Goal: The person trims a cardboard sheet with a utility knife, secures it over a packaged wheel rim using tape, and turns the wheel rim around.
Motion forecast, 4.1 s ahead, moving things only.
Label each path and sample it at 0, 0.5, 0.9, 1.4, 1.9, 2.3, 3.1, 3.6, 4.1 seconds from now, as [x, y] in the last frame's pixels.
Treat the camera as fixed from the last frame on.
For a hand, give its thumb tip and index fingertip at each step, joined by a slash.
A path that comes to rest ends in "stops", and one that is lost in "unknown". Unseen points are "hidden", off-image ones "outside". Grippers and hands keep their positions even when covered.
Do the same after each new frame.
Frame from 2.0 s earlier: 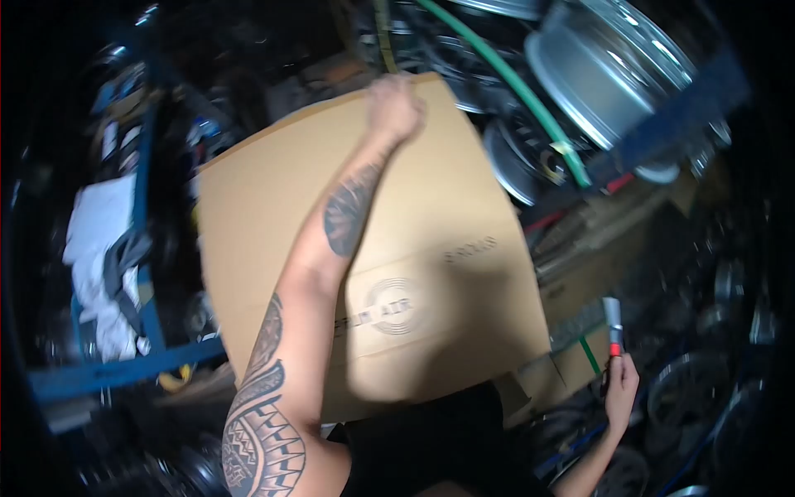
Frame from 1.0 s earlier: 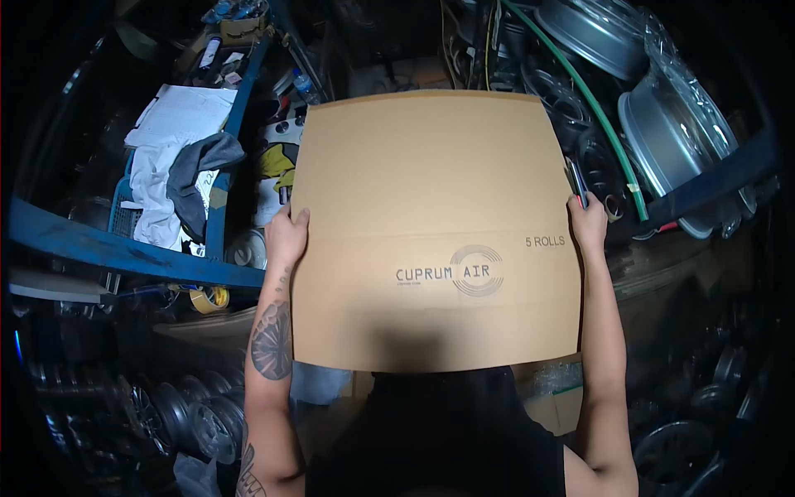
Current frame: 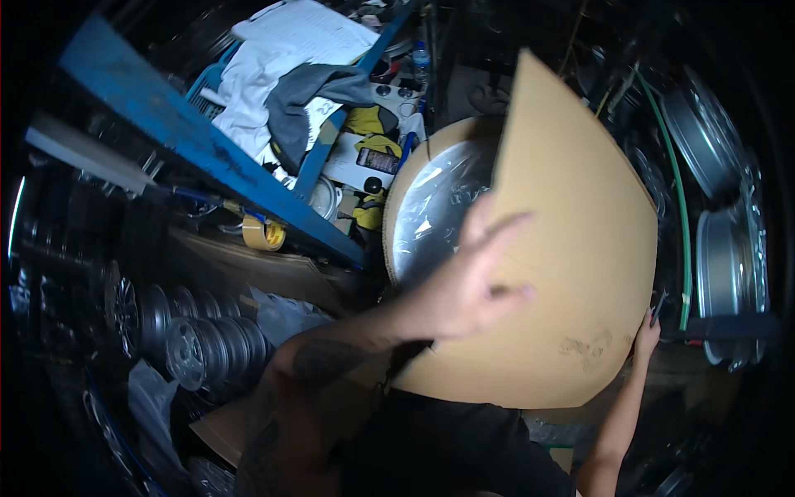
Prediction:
cardboard sheet printed CUPRUM AIR: [571, 255] [525, 246] [520, 255] [518, 252] [520, 254] [523, 253] [527, 246] [540, 235] [526, 217]
gray and red utility knife: [656, 311] [653, 286] [645, 281] [641, 279] [644, 273] [644, 272] [646, 270] [655, 279] [646, 260]
left hand: [523, 289]/[527, 215] [418, 204]/[406, 161] [414, 198]/[397, 179] [409, 191]/[398, 178] [422, 187]/[412, 172] [456, 311]/[460, 258] [429, 359]/[466, 327] [441, 336]/[464, 304] [410, 311]/[418, 309]
right hand: [648, 307]/[648, 309] [646, 292]/[648, 300] [641, 284]/[646, 291] [638, 285]/[642, 288] [638, 280]/[644, 284] [639, 278]/[645, 284] [640, 280]/[646, 283] [642, 276]/[639, 279] [637, 274]/[653, 271]

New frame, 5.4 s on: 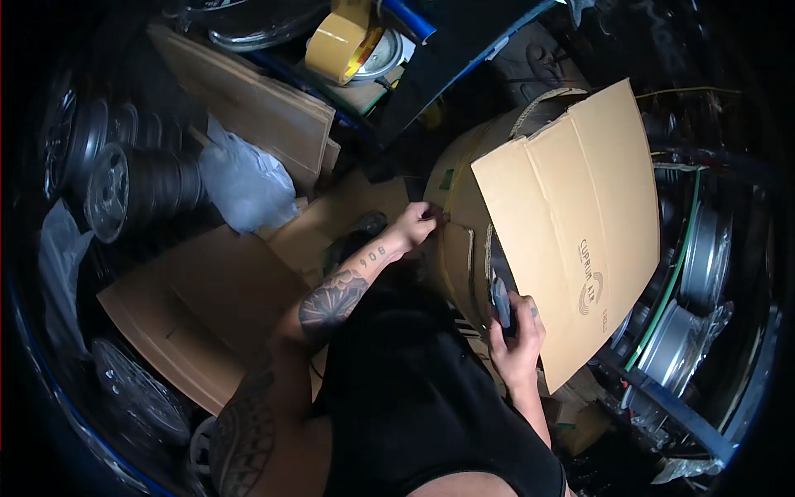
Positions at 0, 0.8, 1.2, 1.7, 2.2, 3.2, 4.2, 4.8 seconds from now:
gray and red utility knife: [502, 304] [433, 313] [452, 312] [476, 301] [480, 299] [456, 278] [673, 347] [461, 243]
left hand: [445, 217]/[447, 217] [422, 218]/[434, 225] [448, 230]/[458, 226] [437, 241]/[449, 252] [447, 264]/[448, 258] [453, 290]/[460, 268] [439, 229]/[444, 226] [451, 239]/[460, 240]
right hand: [496, 317]/[505, 297] [441, 337]/[449, 314] [461, 323]/[466, 303] [467, 313]/[479, 299] [471, 307]/[481, 299] [466, 307]/[478, 303] [562, 338]/[560, 332] [465, 258]/[486, 265]

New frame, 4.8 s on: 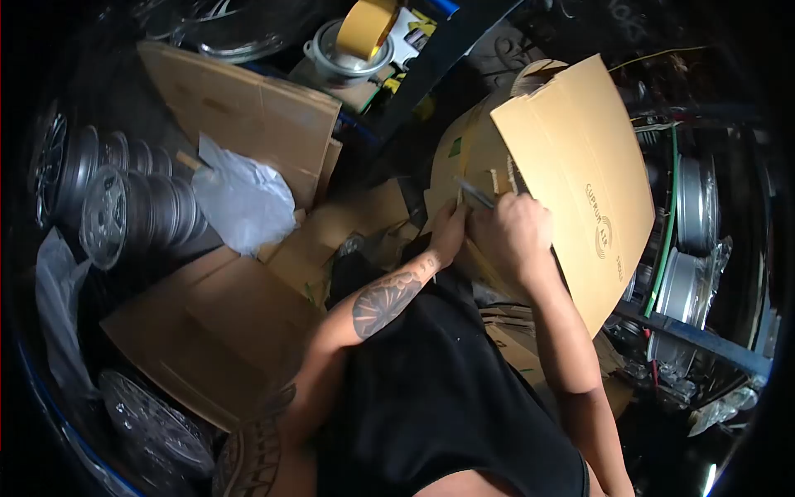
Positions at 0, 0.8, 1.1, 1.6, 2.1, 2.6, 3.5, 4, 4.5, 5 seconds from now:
gray and red utility knife: [479, 196] [505, 205] [509, 207] [512, 201] [487, 209] [528, 185] [549, 221] [532, 218] [523, 224] [587, 183]
wheel rim wrapped in cardboard and plastic: [497, 186] [500, 188] [506, 189] [505, 186] [500, 186] [510, 187] [516, 188] [515, 198] [515, 197] [504, 196]
left hand: [464, 206]/[471, 208] [452, 188]/[456, 200] [447, 186]/[453, 200] [454, 183]/[455, 194] [449, 183]/[446, 188] [445, 178]/[439, 168] [439, 179]/[434, 179] [477, 155]/[466, 142] [517, 165]/[495, 125] [501, 175]/[487, 123]
right hand: [486, 209]/[505, 214] [500, 223]/[512, 228] [504, 224]/[511, 225] [498, 221]/[506, 229] [487, 221]/[501, 224] [506, 211]/[527, 223] [509, 239]/[531, 219] [514, 231]/[515, 230] [513, 237]/[508, 230] [600, 188]/[596, 182]

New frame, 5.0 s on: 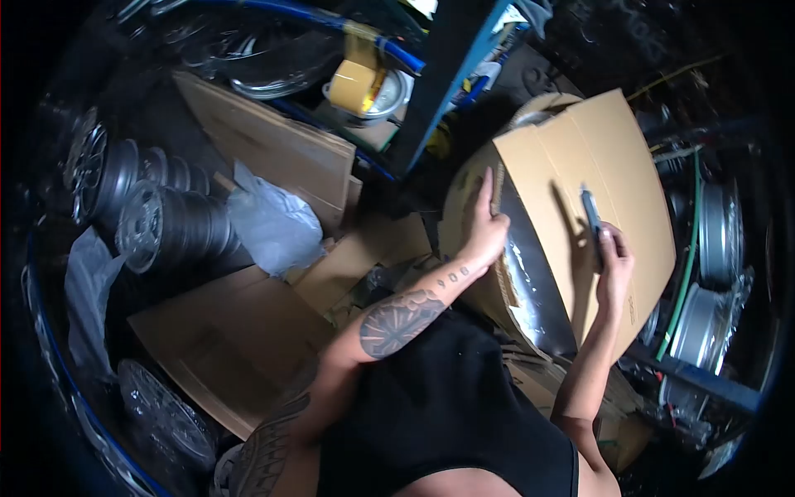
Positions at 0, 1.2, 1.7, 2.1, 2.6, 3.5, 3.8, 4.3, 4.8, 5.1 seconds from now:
wheel rim wrapped in cardboard and plastic: [515, 236] [518, 252] [518, 252] [518, 252] [518, 252] [518, 252] [518, 252] [518, 252] [501, 254] [524, 256]
roll of tan packing tape: [355, 87] [402, 229] [415, 273] [438, 301] [490, 333] [529, 386] [523, 358] [529, 348] [536, 355] [550, 353]
left hand: [500, 219]/[487, 168] [223, 160]/[363, 115] [397, 229]/[402, 230] [415, 203]/[424, 204] [409, 204]/[416, 207] [600, 389]/[608, 379] [602, 351]/[606, 342] [600, 359]/[598, 360] [517, 351]/[529, 334] [540, 358]/[540, 348]
right hand: [602, 230]/[599, 223] [384, 236]/[382, 188] [412, 294]/[440, 247] [413, 317]/[426, 272] [475, 347]/[493, 313] [520, 381]/[536, 390] [533, 378]/[552, 371] [547, 368]/[558, 351] [550, 364]/[561, 348] [554, 367]/[565, 360]

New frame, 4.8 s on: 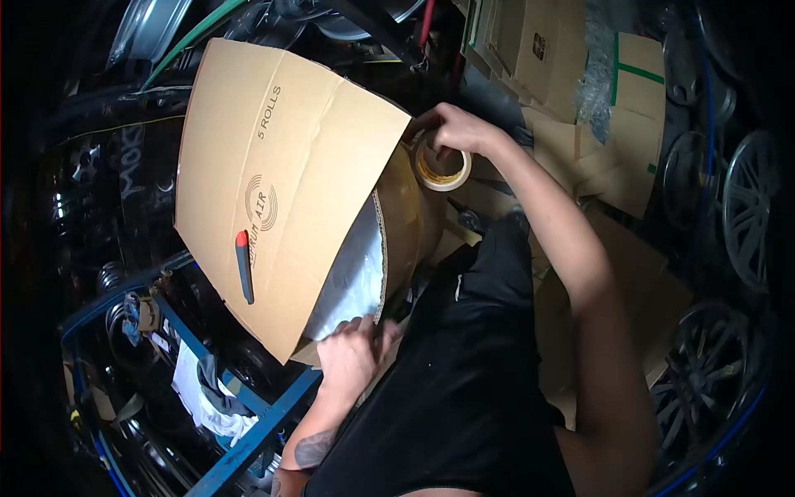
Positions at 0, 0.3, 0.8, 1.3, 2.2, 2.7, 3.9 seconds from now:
wheel rim wrapped in cardboard and plastic: [366, 242] [355, 215] [355, 210] [345, 198] [348, 204] [332, 205] [330, 191]
roll of tan packing tape: [442, 162] [430, 129] [450, 206] [443, 145] [448, 236] [433, 287] [473, 226]
left hand: [391, 329]/[366, 331] [395, 277]/[375, 304] [411, 157]/[366, 159] [442, 217]/[416, 226] [427, 155]/[398, 160] [371, 75]/[345, 76] [415, 232]/[404, 218]
right hand: [438, 148]/[409, 137] [444, 123]/[425, 104] [465, 190]/[451, 174] [461, 127]/[452, 119] [465, 220]/[443, 195] [452, 272]/[442, 242] [489, 231]/[476, 200]

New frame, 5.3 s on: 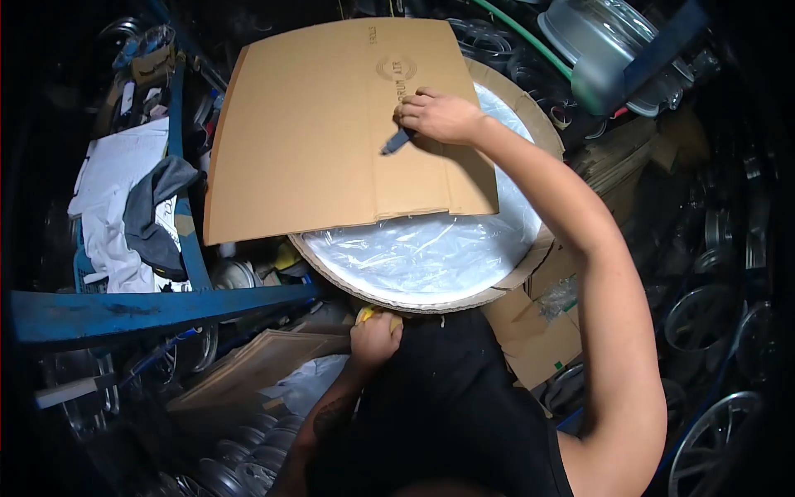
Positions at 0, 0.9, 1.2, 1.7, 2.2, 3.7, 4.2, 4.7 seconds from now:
cardboard sheet printed CUPRUM AIR: [348, 124] [348, 124] [348, 124] [348, 124] [348, 124] [403, 147] [434, 189] [421, 186]
gray and red utility knife: [400, 139] [448, 329] [413, 322] [338, 353] [575, 130] [575, 199] [586, 162] [534, 101]
wheel rim wrapped in cardboard and plastic: [429, 211] [429, 211] [429, 211] [429, 211] [429, 211] [464, 242] hidden hidden
roll of tan packing tape: [373, 318] [398, 327] [318, 341] [208, 352] [210, 338] stops
left hand: [399, 326]/[388, 323] [396, 337]/[391, 319] [314, 359]/[315, 349] [171, 346]/[179, 337] [162, 350]/[148, 365] [314, 219]/[290, 207] [331, 283]/[302, 266] [314, 248]/[274, 247]
right hand: [413, 131]/[402, 120] [450, 329]/[451, 322] [423, 328]/[419, 314] [345, 368]/[336, 354] [577, 139]/[581, 143] [566, 204]/[565, 195] [575, 173]/[573, 168] [532, 116]/[540, 108]

